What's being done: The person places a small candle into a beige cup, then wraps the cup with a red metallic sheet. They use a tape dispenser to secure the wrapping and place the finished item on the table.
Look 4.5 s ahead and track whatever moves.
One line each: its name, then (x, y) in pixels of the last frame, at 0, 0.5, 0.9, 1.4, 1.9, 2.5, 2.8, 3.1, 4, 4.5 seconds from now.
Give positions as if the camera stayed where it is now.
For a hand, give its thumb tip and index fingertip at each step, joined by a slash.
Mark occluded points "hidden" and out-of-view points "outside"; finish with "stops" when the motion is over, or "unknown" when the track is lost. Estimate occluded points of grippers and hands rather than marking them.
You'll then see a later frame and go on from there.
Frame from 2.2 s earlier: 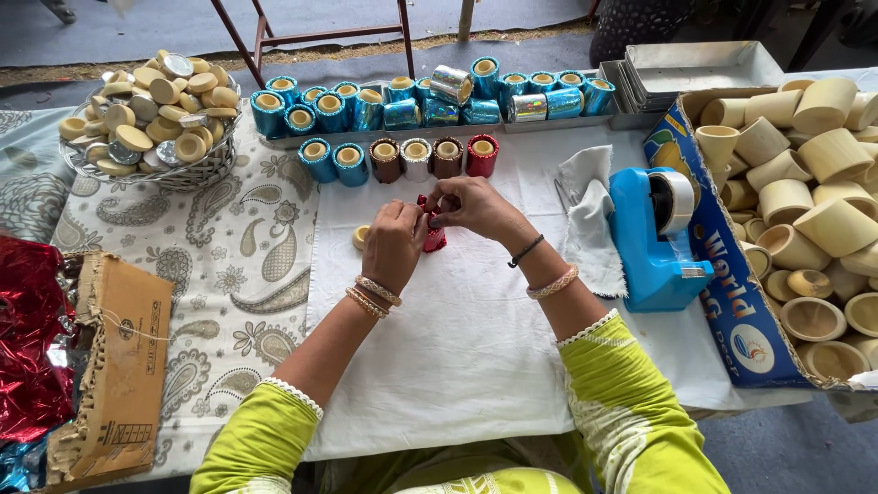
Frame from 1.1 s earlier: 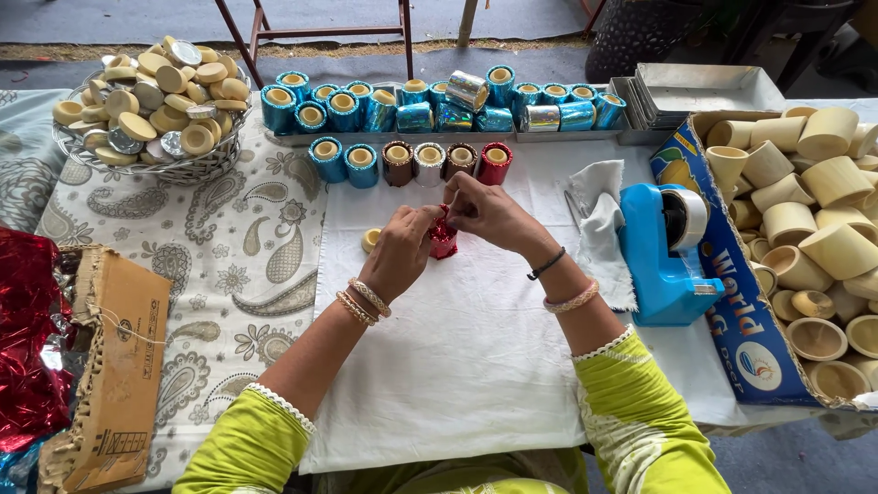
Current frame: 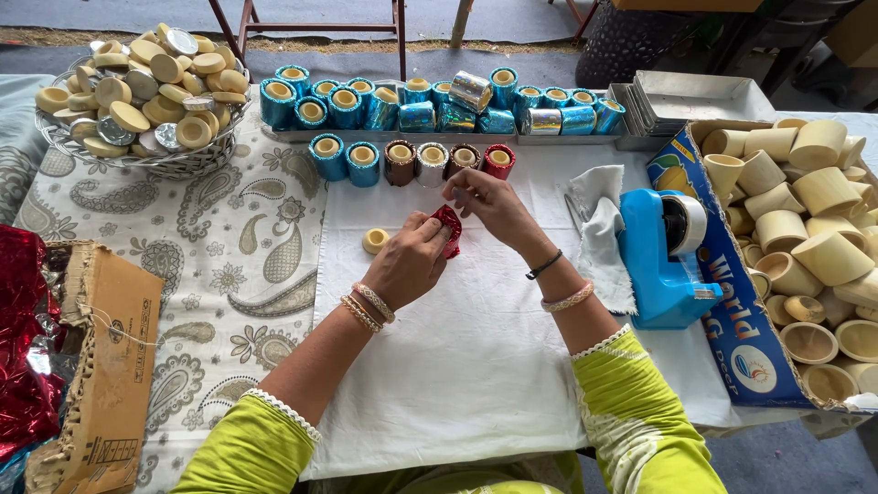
left hand: (445, 251)/(448, 227) (445, 249)/(453, 225) (443, 250)/(449, 228) (434, 231)/(431, 208) (435, 228)/(444, 202) (437, 232)/(442, 206) (436, 234)/(447, 213) (430, 233)/(442, 215) (430, 253)/(444, 228) (429, 246)/(443, 225)
right hand: (454, 192)/(449, 193) (447, 213)/(442, 208) (449, 223)/(443, 216) (450, 235)/(440, 222) (452, 234)/(453, 223) (455, 232)/(448, 220) (453, 231)/(451, 223) (456, 236)/(452, 230) (709, 247)/(705, 240) (688, 269)/(703, 277)

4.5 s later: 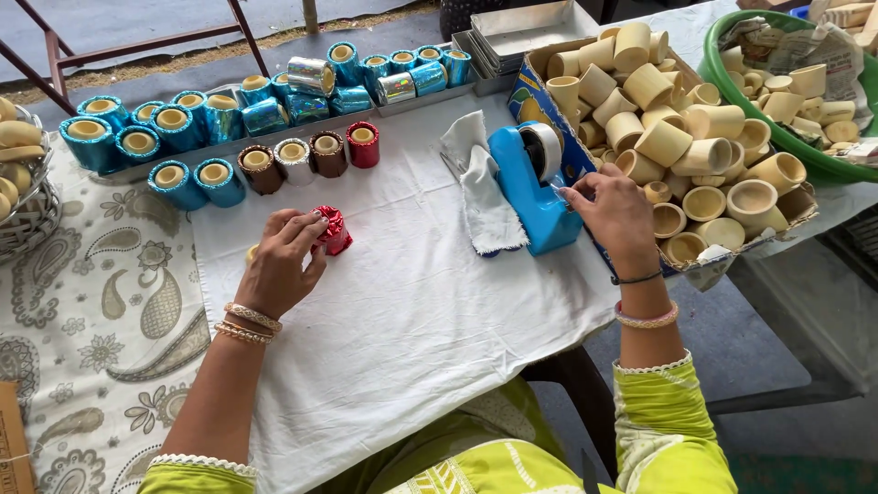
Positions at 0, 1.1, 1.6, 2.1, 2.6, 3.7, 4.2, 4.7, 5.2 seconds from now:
piece of clear tape: (560, 188) (575, 199) (578, 209) (459, 233) (319, 216) (339, 221) hidden hidden hidden
left hand: (320, 246)/(326, 221) (318, 249)/(325, 223) (318, 247)/(325, 223) (323, 251)/(325, 225) (325, 248)/(328, 227) (325, 248)/(319, 217) (332, 249)/(325, 228) (345, 248)/(317, 212) (340, 252)/(328, 227)
right hand: (562, 192)/(578, 195) (581, 199)/(595, 194) (583, 213)/(598, 214) (461, 235)/(470, 221) (318, 220)/(313, 206) (338, 218)/(341, 190) (329, 212)/(335, 211) (334, 194)/(333, 209) (351, 204)/(348, 198)

